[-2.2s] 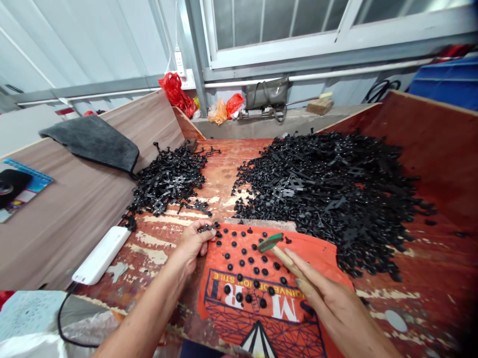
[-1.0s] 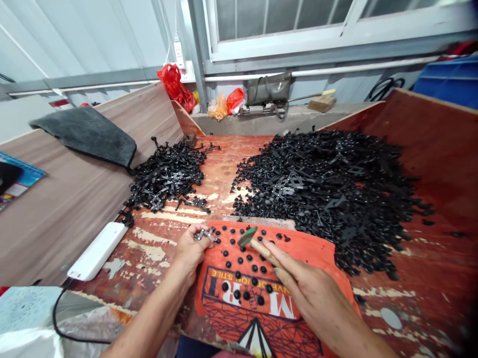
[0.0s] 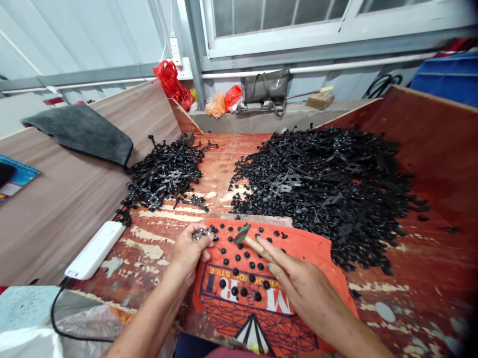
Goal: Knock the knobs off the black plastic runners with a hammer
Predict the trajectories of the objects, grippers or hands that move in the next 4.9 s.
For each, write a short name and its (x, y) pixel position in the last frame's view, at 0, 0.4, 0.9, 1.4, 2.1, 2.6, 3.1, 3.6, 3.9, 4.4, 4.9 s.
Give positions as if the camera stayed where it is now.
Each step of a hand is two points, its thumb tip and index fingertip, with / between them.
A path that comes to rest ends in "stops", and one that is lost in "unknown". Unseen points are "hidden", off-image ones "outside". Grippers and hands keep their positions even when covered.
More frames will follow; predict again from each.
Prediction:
green-headed hammer with wooden handle: (261, 250) (233, 239) (232, 235) (232, 234) (268, 245) (310, 255) (310, 254) (308, 256) (303, 254) (298, 256) (300, 259)
black plastic runner with knobs: (204, 234) (204, 234) (201, 235) (201, 234) (196, 227) hidden hidden hidden hidden hidden hidden
black plastic runner with knobs: hidden hidden hidden hidden hidden hidden (271, 172) (258, 179) (238, 199) (204, 226) (206, 229)
left hand: (216, 235)/(206, 229) (216, 235)/(207, 230) (215, 236)/(206, 230) (215, 235)/(207, 229) (210, 228)/(206, 211) (242, 171)/(232, 179) (283, 177)/(278, 169) (273, 177)/(270, 171) (250, 194)/(249, 195) (211, 216)/(214, 222) (205, 227)/(202, 242)
right hand: (274, 262)/(256, 237) (248, 250)/(232, 228) (249, 247)/(232, 225) (251, 249)/(231, 225) (280, 256)/(259, 230) (318, 267)/(302, 240) (316, 270)/(300, 242) (315, 271)/(298, 242) (311, 268)/(293, 244) (305, 273)/(292, 247) (305, 273)/(293, 248)

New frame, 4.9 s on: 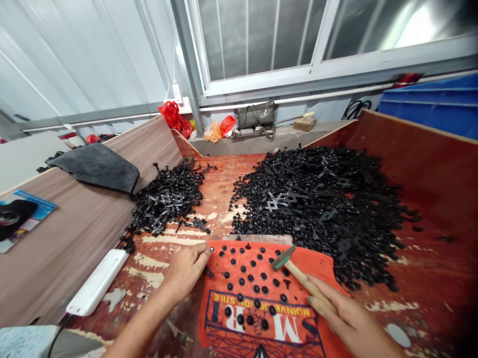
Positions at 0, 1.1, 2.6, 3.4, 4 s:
green-headed hammer with wooden handle: (302, 279) (243, 252) (254, 257) (262, 266) (257, 268)
black plastic runner with knobs: (208, 253) (216, 257) (211, 269) (221, 278) (221, 274)
left hand: (207, 251)/(205, 266) (216, 256)/(217, 266) (216, 269)/(214, 280) (223, 276)/(213, 296) (225, 272)/(215, 290)
right hand: (309, 295)/(295, 268) (257, 263)/(239, 240) (270, 271)/(251, 245) (275, 278)/(256, 253) (274, 282)/(255, 257)

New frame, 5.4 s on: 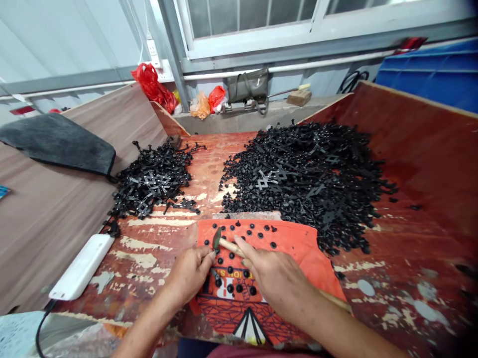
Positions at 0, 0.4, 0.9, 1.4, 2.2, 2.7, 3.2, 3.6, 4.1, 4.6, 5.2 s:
green-headed hammer with wooden handle: (233, 248) (265, 241) (259, 256) (243, 250) (223, 237) (223, 237) (221, 243) (223, 232) (221, 242) (226, 231) (219, 237)
black plastic runner with knobs: (211, 257) (187, 247) (192, 237) stops
left hand: (216, 253)/(209, 270) (200, 251)/(195, 258) (205, 237)/(194, 246) stops
right hand: (250, 261)/(234, 238) (278, 251)/(262, 228) (273, 268)/(254, 246) (260, 262)/(240, 241) (238, 248)/(221, 228) (239, 248)/(222, 227) (237, 253)/(219, 234) (239, 243)/(221, 223) (239, 251)/(224, 232) (239, 246)/(225, 221) (237, 249)/(222, 226)

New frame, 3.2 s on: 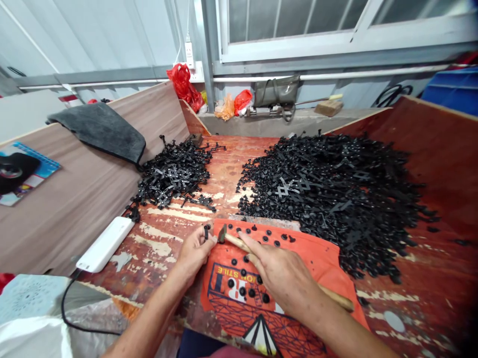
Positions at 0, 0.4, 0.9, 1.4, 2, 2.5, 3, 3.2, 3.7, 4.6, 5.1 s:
green-headed hammer with wooden handle: (238, 243) (243, 233) (237, 242) (246, 232) (237, 236) (259, 238) (238, 248) (237, 249) (232, 254) (230, 257) (280, 230)
black plastic runner with knobs: (208, 232) (208, 231) (208, 233) (208, 234) (209, 232) (207, 245) (207, 244) (206, 244) (212, 247) (220, 267) (218, 224)
right hand: (254, 256)/(237, 233) (258, 246)/(242, 223) (255, 255)/(241, 233) (258, 249)/(246, 222) (254, 251)/(241, 227) (274, 251)/(255, 226) (257, 264)/(240, 239) (257, 262)/(241, 238) (240, 271)/(247, 276) (242, 275)/(251, 284) (284, 246)/(272, 225)

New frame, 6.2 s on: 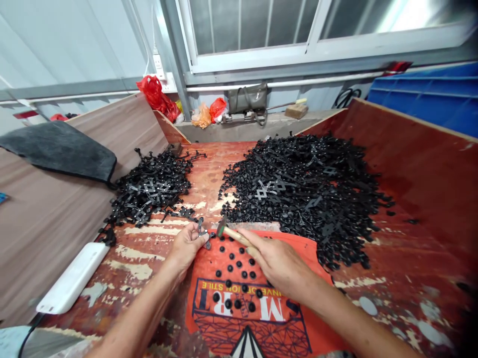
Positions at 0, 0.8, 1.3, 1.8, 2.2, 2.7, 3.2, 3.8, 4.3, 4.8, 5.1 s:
green-headed hammer with wooden handle: (237, 237) (239, 222) (242, 226) (215, 228) (218, 226) (214, 231) (260, 228) (268, 246) (255, 242) (251, 237) (249, 235)
black plastic runner with knobs: (203, 231) (202, 230) (210, 228) (217, 247) (212, 250) (215, 253) (212, 246) (217, 245) stops
left hand: (214, 234)/(204, 233) (209, 231)/(201, 231) (217, 229)/(204, 220) (224, 233)/(219, 229) (201, 229)/(201, 225) (225, 248)/(221, 234) (219, 234)/(213, 240) (220, 235)/(215, 240) stops
right hand: (251, 248)/(233, 228) (245, 236)/(234, 219) (246, 240)/(245, 244) (229, 240)/(224, 245) (228, 240)/(226, 245) (228, 246)/(219, 243) (264, 244)/(255, 234) (275, 257)/(262, 244) (265, 253)/(251, 236) (261, 248)/(246, 230) (259, 245)/(244, 228)

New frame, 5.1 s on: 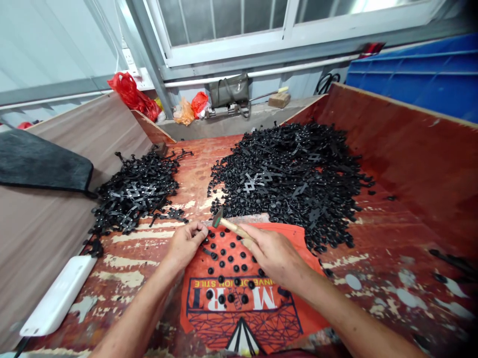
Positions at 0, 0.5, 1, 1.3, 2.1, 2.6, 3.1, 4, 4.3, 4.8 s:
green-headed hammer with wooden handle: (235, 230) (231, 233) (227, 232) (224, 236) (257, 226) (281, 235) (281, 233) (277, 235) stops
black plastic runner with knobs: (206, 242) (207, 242) (206, 243) (204, 244) (194, 230) hidden hidden hidden hidden hidden
black plastic runner with knobs: hidden hidden hidden hidden hidden hidden (235, 179) (194, 232) (190, 230) (200, 218)
left hand: (211, 230)/(206, 237) (211, 232)/(206, 239) (207, 232)/(204, 234) (204, 232)/(202, 236) (188, 214)/(188, 210) (234, 181)/(237, 179) (237, 182)/(239, 179) (202, 226)/(201, 228) (200, 225)/(197, 231) (213, 221)/(205, 229)
right hand: (246, 239)/(230, 224) (243, 243)/(228, 230) (242, 239)/(227, 223) (241, 242)/(224, 223) (264, 235)/(249, 213) (284, 240)/(273, 226) (286, 241)/(272, 223) (280, 244)/(268, 225) stops

